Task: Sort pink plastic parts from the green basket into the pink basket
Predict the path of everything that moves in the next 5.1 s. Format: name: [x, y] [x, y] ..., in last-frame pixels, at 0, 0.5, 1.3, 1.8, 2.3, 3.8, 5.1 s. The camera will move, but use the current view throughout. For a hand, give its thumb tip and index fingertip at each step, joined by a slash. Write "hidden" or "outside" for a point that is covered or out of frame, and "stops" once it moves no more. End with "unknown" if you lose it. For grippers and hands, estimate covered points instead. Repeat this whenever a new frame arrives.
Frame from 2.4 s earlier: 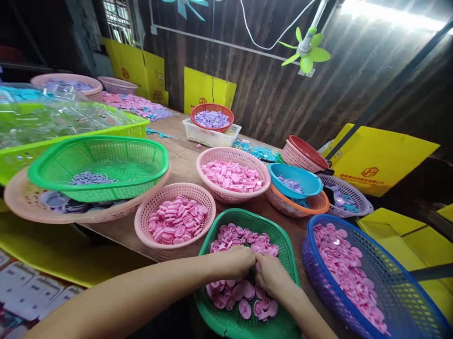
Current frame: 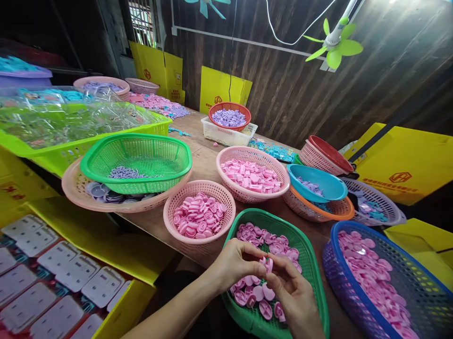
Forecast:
pink oval plastic part: hidden [278, 256] [287, 280] [285, 281] [282, 271] hidden hidden
small pink plastic part: hidden hidden hidden [280, 273] [273, 265] hidden hidden
left hand: [269, 273]/[271, 260] [229, 211]/[230, 206] [257, 299]/[261, 308] [288, 286]/[286, 273] [280, 275]/[280, 257] [224, 216]/[228, 205] [265, 269]/[266, 271]
right hand: [269, 274]/[266, 258] [281, 261]/[274, 252] [291, 281]/[284, 275] [288, 292]/[281, 274] [285, 281]/[282, 259] [292, 257]/[289, 244] [285, 266]/[279, 264]

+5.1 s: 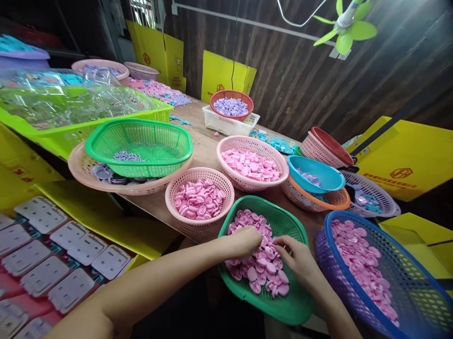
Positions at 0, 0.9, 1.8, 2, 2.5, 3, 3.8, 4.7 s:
pink oval plastic part: [275, 244] [303, 253] [276, 248] [280, 245] [271, 242] [272, 243] hidden hidden
left hand: [259, 249]/[260, 251] [273, 251]/[276, 250] [278, 249]/[271, 246] [273, 247]/[272, 239] [267, 239]/[269, 235] [269, 243]/[273, 238] [218, 193]/[218, 179] [261, 248]/[264, 249]
right hand: [277, 245]/[272, 244] [304, 252]/[301, 245] [279, 251]/[274, 239] [285, 247]/[277, 235] [275, 244]/[273, 232] [274, 245]/[271, 236] [266, 259]/[259, 254] [294, 262]/[290, 251]

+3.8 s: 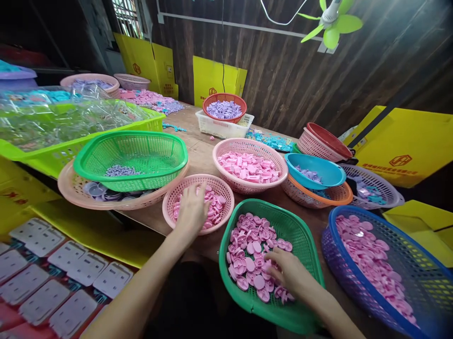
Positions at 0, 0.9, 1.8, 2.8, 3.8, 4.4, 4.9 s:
pink oval plastic part: hidden [301, 262] [281, 255] [275, 255] hidden hidden hidden
left hand: [216, 202]/[216, 187] [267, 255]/[269, 255] [279, 256]/[275, 247] [276, 259]/[281, 260] [250, 240]/[258, 235] [259, 265]/[263, 268] [262, 264]/[265, 261]
right hand: [272, 266]/[265, 262] [302, 269]/[297, 257] [282, 262]/[280, 248] [277, 258]/[275, 247] [275, 261]/[265, 255] [283, 268]/[277, 265] [297, 269]/[294, 257]

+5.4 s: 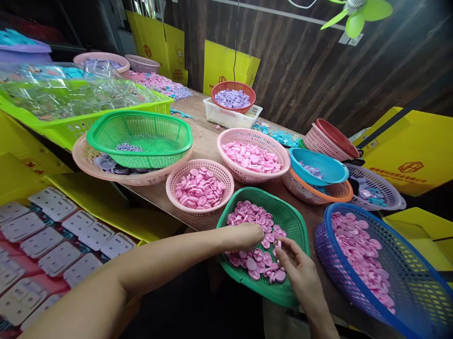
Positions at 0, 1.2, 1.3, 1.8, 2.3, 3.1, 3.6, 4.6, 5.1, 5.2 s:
pink oval plastic part: [279, 245] [265, 237] [266, 239] [263, 239] [258, 233] hidden hidden hidden hidden hidden
pink oval plastic part: hidden hidden hidden hidden hidden hidden [289, 245] [302, 242] [295, 239] [296, 239]
left hand: [253, 243]/[255, 247] [264, 236]/[263, 232] [263, 236]/[262, 232] [261, 237]/[261, 234] [257, 229]/[260, 227] [246, 208]/[253, 204] [270, 228]/[269, 231] [275, 222]/[276, 221] [268, 228]/[269, 230] [270, 227]/[270, 227]
right hand: [279, 250]/[277, 240] [270, 239]/[267, 233] [269, 239]/[266, 232] [266, 237]/[264, 232] [261, 233]/[259, 227] [257, 240]/[251, 234] [294, 248]/[295, 247] [306, 248]/[303, 238] [297, 243]/[295, 233] [298, 243]/[296, 234]

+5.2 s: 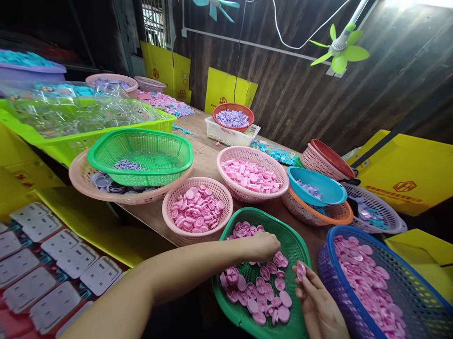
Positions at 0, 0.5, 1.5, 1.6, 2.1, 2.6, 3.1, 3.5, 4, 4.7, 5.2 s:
pink oval plastic part: [301, 271] [277, 261] [271, 265] [271, 266] [254, 244] hidden hidden hidden hidden hidden hidden
pink oval plastic part: hidden hidden hidden hidden hidden hidden [282, 258] [289, 267] [301, 273] [277, 267] [269, 265]
left hand: [272, 254]/[272, 254] [279, 264]/[277, 258] [267, 266]/[270, 262] [267, 268]/[270, 263] [248, 242]/[249, 240] [247, 240]/[255, 230] [260, 253]/[262, 254] [270, 263]/[269, 268] [271, 260]/[271, 260] [274, 268]/[275, 261] [271, 271]/[271, 263]
right hand: [303, 277]/[300, 264] [282, 269]/[281, 252] [273, 273]/[273, 254] [272, 275]/[272, 256] [265, 261]/[263, 240] [254, 266]/[250, 254] [285, 262]/[279, 252] [291, 270]/[286, 258] [302, 278]/[298, 262] [280, 273]/[276, 259] [268, 273]/[267, 260]

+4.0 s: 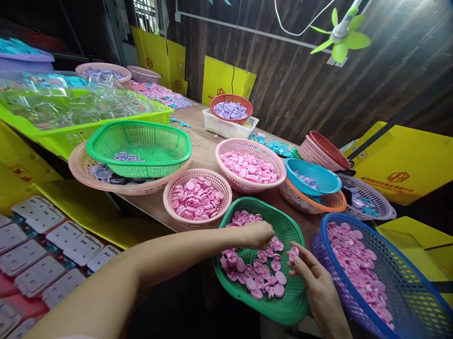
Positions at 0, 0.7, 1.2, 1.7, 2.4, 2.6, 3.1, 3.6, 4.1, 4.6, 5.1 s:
pink oval plastic part: [294, 253] [272, 248] [264, 246] [200, 180] hidden hidden hidden hidden hidden hidden hidden
pink oval plastic part: hidden hidden hidden hidden [264, 244] [270, 251] [278, 252] [263, 247] [259, 251] [262, 245] [261, 244]
left hand: [267, 244]/[267, 244] [269, 248]/[271, 243] [266, 250]/[266, 244] [211, 195]/[212, 185] [238, 229]/[242, 229] [245, 240]/[245, 243] [246, 237]/[249, 240] [263, 243]/[266, 238] [260, 244]/[262, 239] [259, 240]/[262, 235] [259, 238]/[263, 233]
right hand: [295, 257]/[292, 244] [275, 253]/[271, 241] [264, 253]/[263, 242] [269, 239]/[264, 234] [261, 248]/[262, 246] [270, 256]/[269, 248] [279, 258]/[274, 248] [264, 253]/[262, 241] [262, 259]/[260, 243] [265, 245]/[261, 238] [264, 244]/[262, 238]

